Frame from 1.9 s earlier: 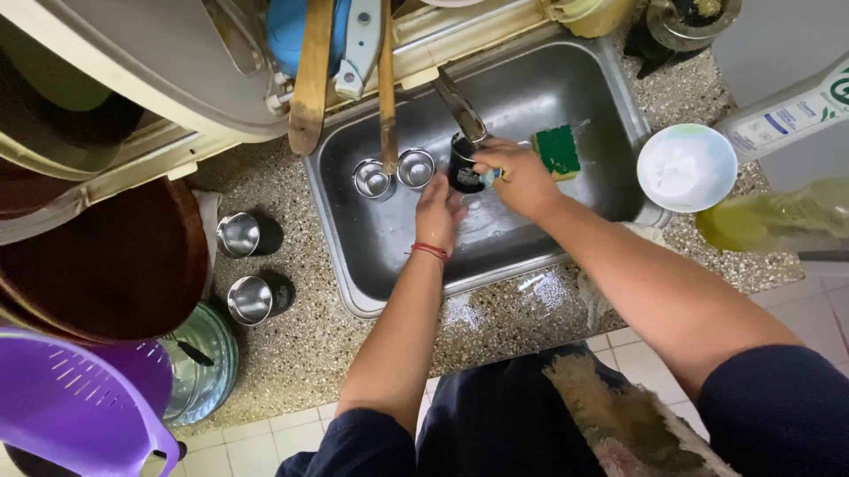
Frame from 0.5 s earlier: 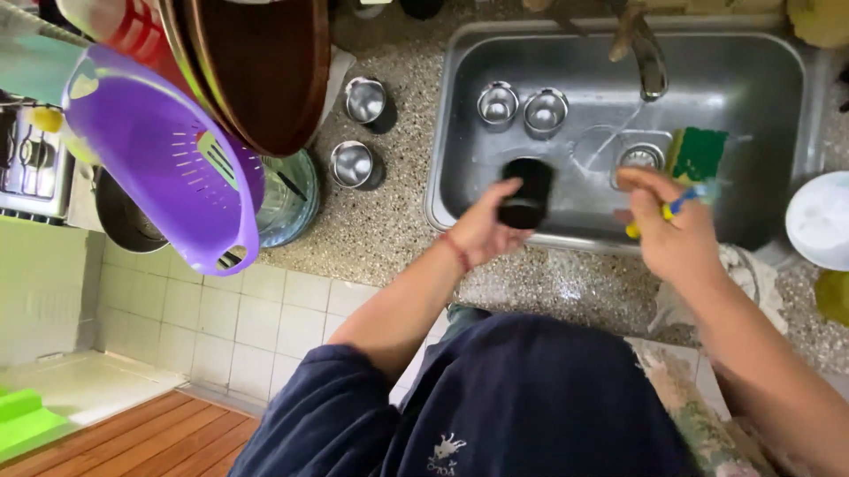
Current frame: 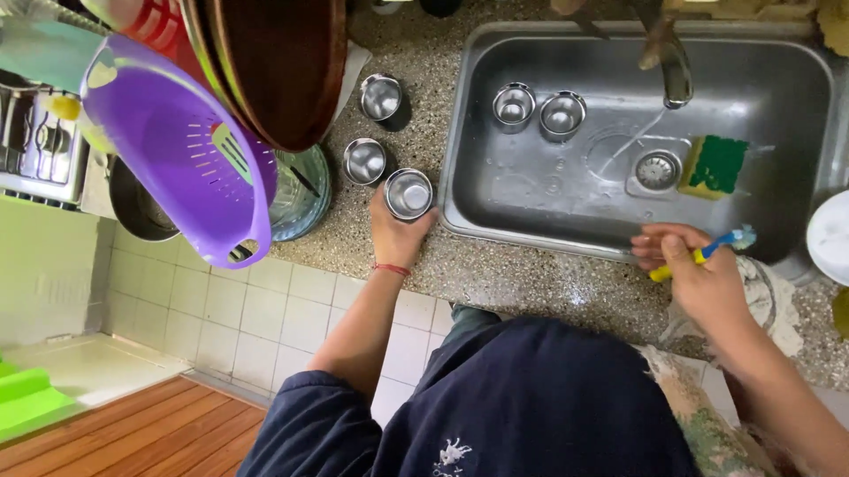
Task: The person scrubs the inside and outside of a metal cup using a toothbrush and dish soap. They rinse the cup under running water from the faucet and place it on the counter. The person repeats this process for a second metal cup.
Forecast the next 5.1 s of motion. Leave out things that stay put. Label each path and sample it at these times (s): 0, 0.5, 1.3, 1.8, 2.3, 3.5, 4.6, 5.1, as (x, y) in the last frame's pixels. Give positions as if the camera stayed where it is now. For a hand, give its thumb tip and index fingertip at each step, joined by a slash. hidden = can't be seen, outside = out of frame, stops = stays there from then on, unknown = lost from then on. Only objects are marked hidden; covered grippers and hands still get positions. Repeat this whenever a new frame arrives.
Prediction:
black metal cup: (562, 115) (562, 115) (563, 111) (565, 110) (588, 152) (728, 227) (774, 239) (665, 205)
blue and yellow toothbrush: (700, 254) (701, 230) outside (836, 267) (830, 272) outside outside (808, 253)
small white bowl of cleaning paste: (833, 238) (833, 238) (833, 238) (833, 238) (841, 231) (843, 220) outside outside
left hand: (438, 210)/(394, 182) (438, 201)/(394, 173) (580, 131)/(573, 109) (570, 134)/(559, 138) (594, 158)/(574, 162) (809, 200)/(772, 203) outside/(813, 210) (676, 172)/(666, 176)
right hand: (661, 237)/(643, 233) (664, 226)/(647, 226) (838, 322)/(847, 306) (817, 297)/(809, 289) (816, 294)/(802, 282) (839, 283)/(835, 264) (841, 299)/(842, 276) (796, 286)/(803, 256)

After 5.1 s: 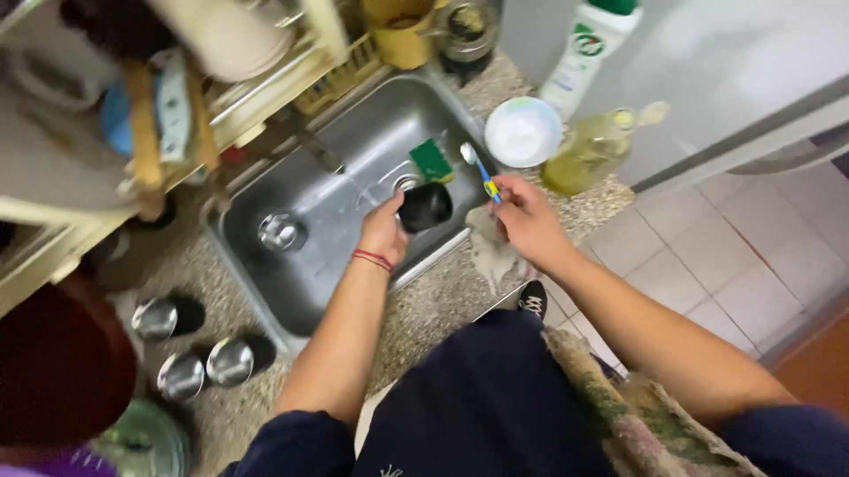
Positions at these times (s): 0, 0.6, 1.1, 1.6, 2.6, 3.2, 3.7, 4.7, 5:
black metal cup: (424, 208) (377, 224) (374, 241) (356, 238) (371, 237) (411, 247) (375, 315) (374, 310) (368, 309)
blue and yellow toothbrush: (487, 182) (422, 237) (423, 239) (409, 243) (411, 271) (450, 210) (423, 248) (429, 315) (423, 296)
left hand: (406, 187)/(409, 191) (361, 240)/(362, 229) (334, 259)/(355, 238) (308, 258)/(332, 235) (321, 252)/(344, 234) (358, 260)/(391, 288) (388, 304)/(346, 270) (382, 298)/(341, 275) (373, 294)/(331, 273)
right hand: (500, 203)/(489, 184) (438, 252)/(426, 235) (440, 250)/(423, 234) (435, 246)/(409, 232) (439, 271)/(406, 256) (448, 222)/(413, 204) (436, 264)/(408, 252) (436, 321)/(456, 312) (437, 302)/(461, 299)

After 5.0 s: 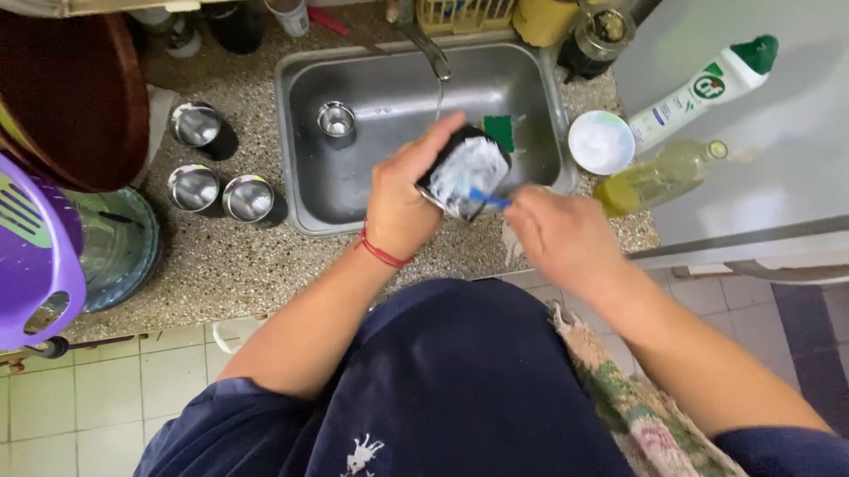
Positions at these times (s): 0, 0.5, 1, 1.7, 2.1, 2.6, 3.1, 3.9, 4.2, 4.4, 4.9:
black metal cup: (464, 174) (467, 169) (466, 170) (455, 167) (468, 178) (473, 171) (481, 163) (492, 148) (490, 146) (497, 144) (504, 141)
blue and yellow toothbrush: (496, 201) (498, 208) (519, 177) (504, 214) (496, 201) (516, 183) (507, 194) (522, 191) (557, 152) (535, 192) (521, 194)
left hand: (470, 167)/(462, 119) (470, 166)/(461, 112) (463, 166)/(459, 117) (452, 157)/(448, 110) (466, 169)/(472, 123) (476, 167)/(469, 115) (492, 161)/(482, 109) (501, 143)/(494, 93) (504, 141)/(495, 87) (506, 140)/(499, 86) (511, 132)/(510, 79)
right hand: (511, 208)/(524, 222) (513, 211)/(514, 228) (532, 183)/(518, 197) (523, 218)/(531, 240) (505, 206)/(514, 216) (519, 185)/(526, 204) (515, 198)/(522, 214) (535, 199)/(544, 214) (570, 163)/(566, 178) (544, 201)/(557, 214) (533, 198)/(552, 213)

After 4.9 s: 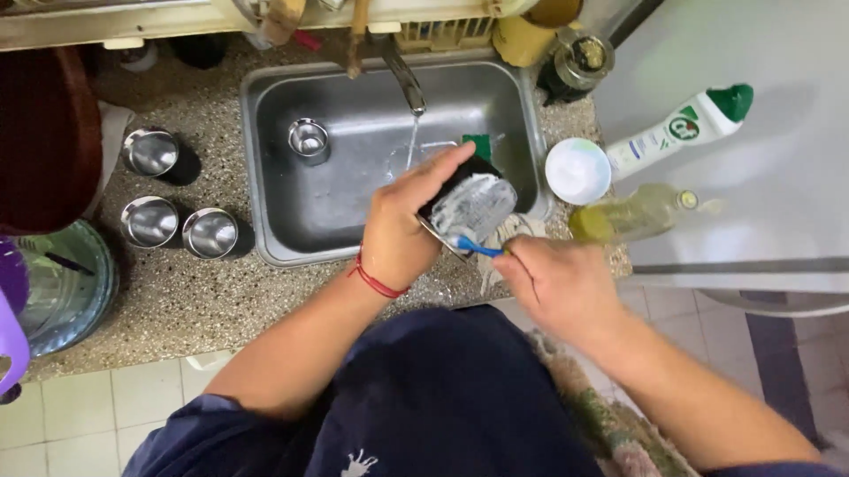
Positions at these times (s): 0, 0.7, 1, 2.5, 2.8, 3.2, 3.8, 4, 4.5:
blue and yellow toothbrush: (488, 250) (505, 237) (523, 215) (494, 236) (508, 224) (487, 251) (508, 227) (530, 213) (530, 212)
left hand: (477, 194)/(474, 146) (482, 193)/(479, 141) (478, 197)/(476, 140) (483, 191)/(484, 147) (481, 188)/(488, 148) (446, 189)/(469, 142) (448, 181)/(442, 124) (454, 183)/(442, 119) (462, 185)/(443, 107)
right hand: (500, 258)/(519, 270) (523, 241)/(536, 257) (536, 228)/(549, 248) (507, 249)/(523, 256) (526, 239)/(536, 247) (503, 261)/(517, 271) (521, 238)/(527, 250) (543, 229)/(557, 238) (542, 226)/(561, 238)

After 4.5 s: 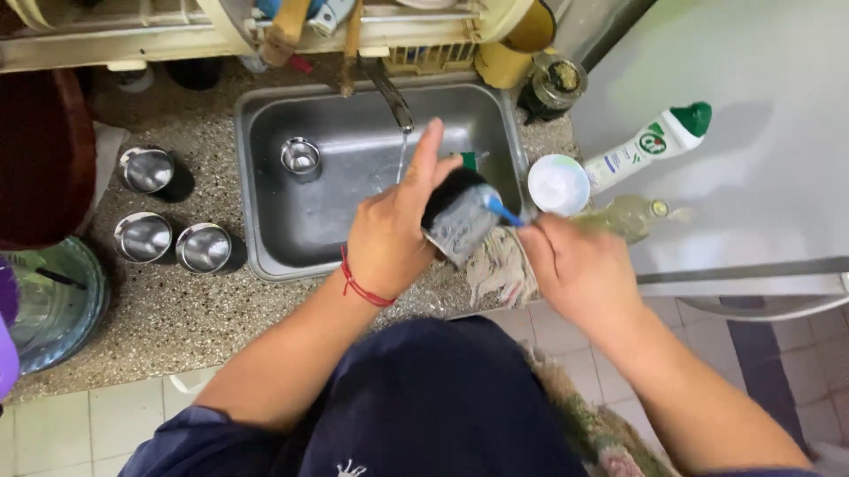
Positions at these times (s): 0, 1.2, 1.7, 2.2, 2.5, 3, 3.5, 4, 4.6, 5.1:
blue and yellow toothbrush: (512, 219) (493, 228) (475, 249) (479, 241) (506, 210) (497, 238) (472, 263) (465, 267) (509, 223) (497, 231)
left hand: (448, 193)/(429, 120) (434, 186)/(444, 134) (440, 187)/(442, 133) (447, 192)/(435, 125) (444, 196)/(425, 120) (456, 214)/(423, 132) (449, 212)/(421, 132) (448, 209)/(424, 135) (453, 212)/(426, 133) (449, 209)/(422, 128)
right hand: (524, 231)/(542, 243) (504, 243)/(504, 255) (489, 263)/(496, 274) (494, 255)/(505, 264) (519, 224)/(528, 241) (505, 253)/(507, 269) (483, 278)/(493, 289) (477, 276)/(485, 289) (521, 237)/(518, 250) (511, 244)/(508, 264)

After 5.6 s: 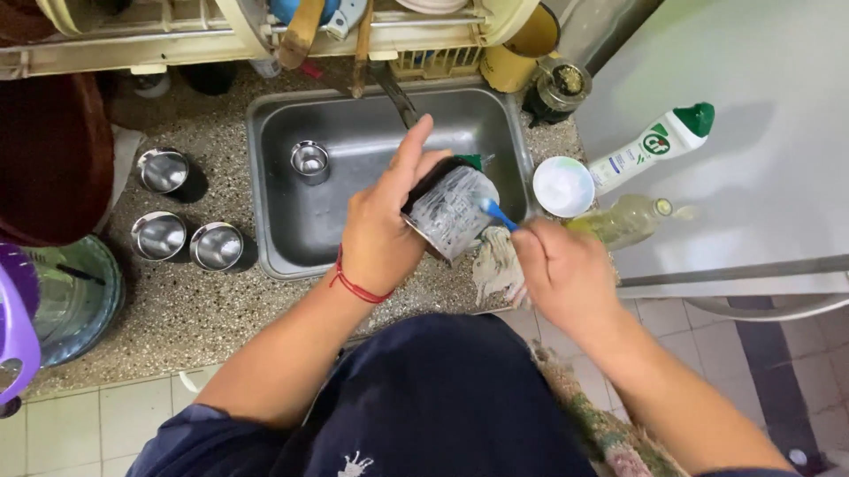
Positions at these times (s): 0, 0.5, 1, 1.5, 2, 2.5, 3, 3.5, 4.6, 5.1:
black metal cup: (451, 209) (461, 211) (462, 204) (468, 205) (469, 211) (449, 215) (450, 246) (428, 289) (462, 231) (416, 288)
blue and yellow toothbrush: (505, 220) (507, 215) (490, 231) (484, 242) (478, 246) (495, 246) (503, 273) (501, 276) (522, 247) (505, 257)
left hand: (450, 199)/(425, 117) (464, 202)/(438, 114) (449, 182)/(436, 107) (440, 182)/(444, 119) (435, 187)/(446, 132) (446, 201)/(427, 106) (461, 239)/(501, 140) (418, 225)/(461, 250) (401, 270)/(431, 176) (424, 349)/(399, 245)
right hand: (521, 231)/(529, 255) (519, 226)/(527, 245) (511, 242)/(513, 260) (502, 254)/(512, 264) (496, 258)/(501, 273) (512, 253)/(515, 270) (532, 278)/(567, 267) (520, 211)/(559, 239) (448, 289)/(510, 172) (529, 295)/(487, 248)

